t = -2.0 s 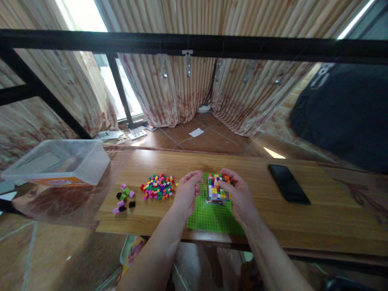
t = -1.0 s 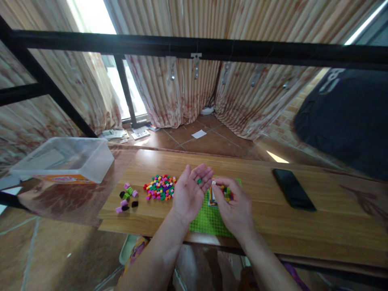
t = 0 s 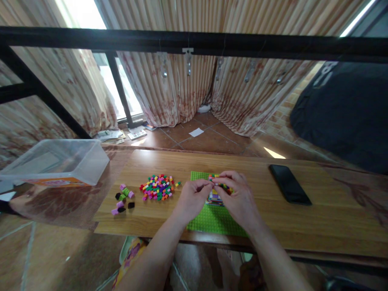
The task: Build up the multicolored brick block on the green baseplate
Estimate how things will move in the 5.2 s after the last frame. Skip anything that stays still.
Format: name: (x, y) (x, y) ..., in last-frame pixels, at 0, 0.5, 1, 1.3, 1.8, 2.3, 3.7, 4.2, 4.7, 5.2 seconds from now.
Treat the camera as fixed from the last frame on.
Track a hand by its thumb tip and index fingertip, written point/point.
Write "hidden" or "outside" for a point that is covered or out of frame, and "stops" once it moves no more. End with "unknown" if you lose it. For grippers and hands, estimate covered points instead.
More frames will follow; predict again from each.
small green brick: hidden hidden hidden hidden (191, 185) (201, 183) (218, 187) (215, 186) (215, 186) (212, 187)
left hand: (213, 186)/(220, 189) (213, 186)/(220, 189) (214, 187)/(221, 189) (214, 187)/(221, 190) (195, 169)/(202, 172) (187, 167)/(207, 167) (211, 192)/(218, 191) stops
right hand: (216, 185)/(212, 182) (221, 182)/(220, 173) (218, 181)/(218, 174) (218, 181)/(216, 174) (232, 174)/(228, 172) (205, 187)/(203, 180) (220, 189)/(217, 187) (219, 187)/(217, 188) (221, 187)/(218, 188) (217, 188)/(213, 191)

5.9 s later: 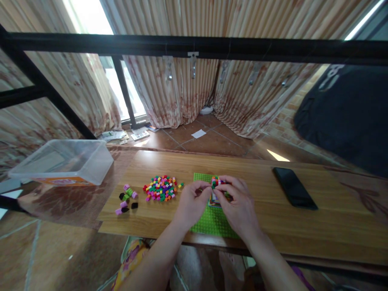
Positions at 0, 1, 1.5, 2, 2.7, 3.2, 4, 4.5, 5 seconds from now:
small green brick: (182, 184) (182, 184) (182, 184) (182, 184) (182, 184) (182, 184) (216, 187) hidden hidden
small yellow brick: (180, 186) (180, 186) (180, 186) (180, 186) hidden hidden hidden hidden (209, 186)
left hand: (213, 189)/(214, 191) (214, 187)/(213, 189) (213, 191)/(220, 190) (214, 193)/(220, 191) (190, 185)/(195, 185) (178, 186)/(181, 187) (215, 192)/(217, 195) (204, 182)/(202, 185) (210, 187)/(210, 189)
right hand: (216, 189)/(214, 191) (218, 187)/(215, 184) (220, 186)/(217, 184) (220, 183)/(221, 176) (219, 183)/(218, 177) (233, 177)/(229, 175) (219, 187)/(216, 186) (215, 188)/(211, 185) (215, 185)/(213, 184)

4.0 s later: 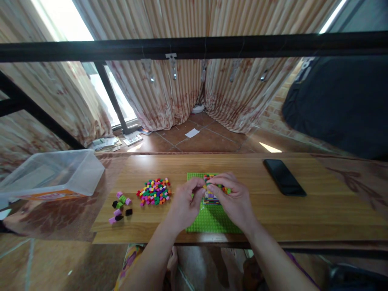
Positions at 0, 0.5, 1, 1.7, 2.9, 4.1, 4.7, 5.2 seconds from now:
small yellow brick: hidden hidden (200, 185) (200, 186) (220, 178) hidden hidden hidden
left hand: (206, 191)/(209, 194) (196, 182)/(194, 185) (202, 187)/(202, 188) (202, 188)/(203, 190) (206, 185)/(205, 182) (212, 197)/(217, 189) (211, 196)/(215, 187) (167, 194)/(170, 191)
right hand: (210, 185)/(207, 185) (206, 187)/(203, 184) (207, 184)/(205, 183) (207, 186)/(204, 185) (223, 181)/(220, 180) (220, 182)/(219, 178) (217, 183)/(218, 180) (226, 175)/(225, 174)

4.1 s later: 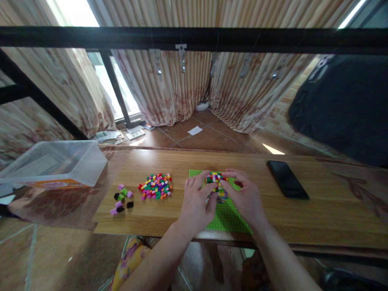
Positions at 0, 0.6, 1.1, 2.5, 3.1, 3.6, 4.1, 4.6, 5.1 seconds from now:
left hand: (213, 194)/(219, 187) (213, 193)/(217, 185) (168, 189)/(171, 186) (213, 184)/(216, 184) (215, 183)/(218, 185) (214, 182)/(219, 186) (212, 183)/(216, 185) (187, 176)/(190, 174) (168, 181)/(172, 174)
right hand: (223, 180)/(221, 176) (219, 181)/(220, 178) (229, 173)/(228, 172) (223, 181)/(221, 173) (223, 181)/(221, 174) (220, 180)/(220, 174) (219, 180)/(219, 175) (227, 175)/(226, 173) (225, 175)/(225, 174)

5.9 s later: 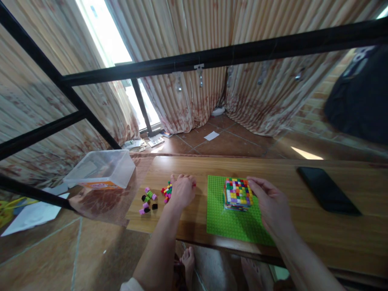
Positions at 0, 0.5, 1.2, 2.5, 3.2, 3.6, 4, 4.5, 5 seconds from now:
small red brick: hidden (222, 183) (233, 184) (234, 185) hidden hidden hidden hidden hidden
left hand: (192, 186)/(196, 187) (226, 187)/(224, 185) (235, 189)/(236, 186) (228, 192)/(234, 195) (231, 194)/(237, 195) (231, 195)/(238, 195) (209, 187)/(215, 186) (189, 186)/(192, 187) (222, 190)/(225, 191)
right hand: (248, 181)/(247, 180) (249, 179)/(247, 178) (246, 185)/(239, 181) (239, 190)/(235, 190) (239, 185)/(240, 176) (236, 186)/(236, 179) (237, 187)/(235, 180) (247, 184)/(242, 178) (253, 180)/(245, 179)

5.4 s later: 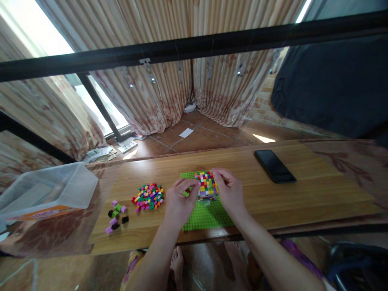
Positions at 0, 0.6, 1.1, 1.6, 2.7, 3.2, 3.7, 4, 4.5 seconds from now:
left hand: (199, 186)/(202, 186) (200, 186)/(203, 184) (200, 185)/(199, 181) (201, 186)/(198, 180) (202, 187)/(197, 181) (203, 187)/(196, 181) (172, 182)/(171, 177) (144, 196)/(150, 192) (151, 195)/(158, 190)
right hand: (215, 172)/(209, 173) (206, 179)/(206, 172) (205, 181)/(205, 172) (204, 181)/(205, 172) (204, 183)/(203, 173) (204, 182)/(203, 173) (209, 177)/(206, 173) stops

